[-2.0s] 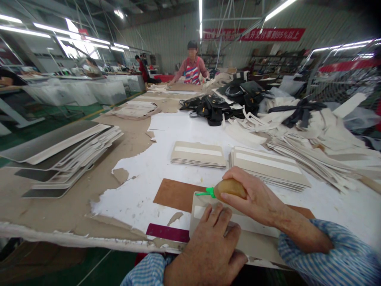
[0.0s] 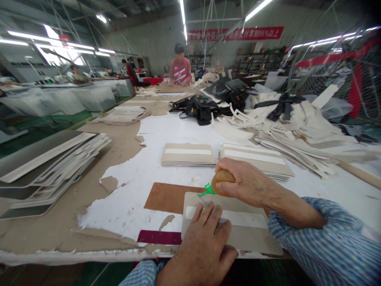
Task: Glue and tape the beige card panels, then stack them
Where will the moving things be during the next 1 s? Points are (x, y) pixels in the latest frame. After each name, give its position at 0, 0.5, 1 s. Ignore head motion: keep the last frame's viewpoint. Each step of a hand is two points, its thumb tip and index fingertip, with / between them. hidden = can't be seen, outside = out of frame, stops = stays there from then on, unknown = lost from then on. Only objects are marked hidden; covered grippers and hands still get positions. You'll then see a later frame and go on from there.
amber glue bottle with green nozzle: (223, 182) (239, 184) (262, 186)
right hand: (221, 184)/(221, 180) (236, 187)/(236, 182) (257, 188)/(258, 186)

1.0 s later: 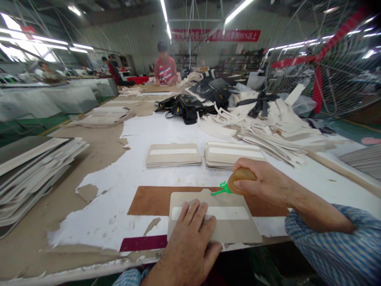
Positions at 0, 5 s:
amber glue bottle with green nozzle: (241, 181) (334, 180)
right hand: (237, 183)/(238, 181) (272, 185)/(259, 182)

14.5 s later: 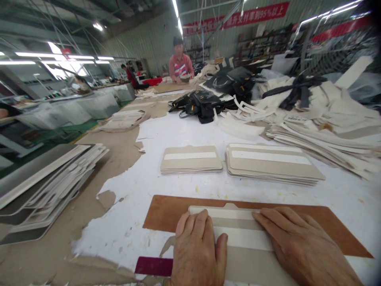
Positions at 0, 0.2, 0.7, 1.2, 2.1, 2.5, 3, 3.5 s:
beige card panel with white stripe: (235, 239) (235, 239) (233, 237) (280, 191) (265, 156) (274, 162) stops
narrow white strip: (226, 213) (233, 213) (230, 213) (269, 168) (260, 147) stops
left hand: (221, 233)/(213, 219) (219, 231)/(213, 221) (189, 251)/(185, 224) (231, 206)/(216, 177) (251, 179)/(238, 158) (171, 167)/(166, 160) (167, 170)/(164, 163) (159, 164)/(156, 163)
right hand: (279, 234)/(254, 220) (294, 230)/(273, 219) (285, 250)/(279, 225) unknown

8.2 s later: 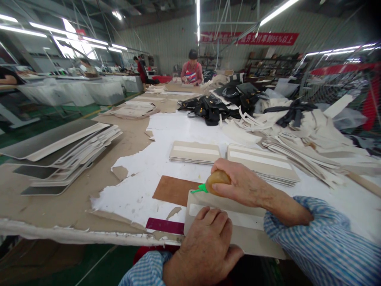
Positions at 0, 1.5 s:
amber glue bottle with green nozzle: (218, 183) (241, 183)
right hand: (215, 185)/(215, 180) (238, 184)/(238, 181)

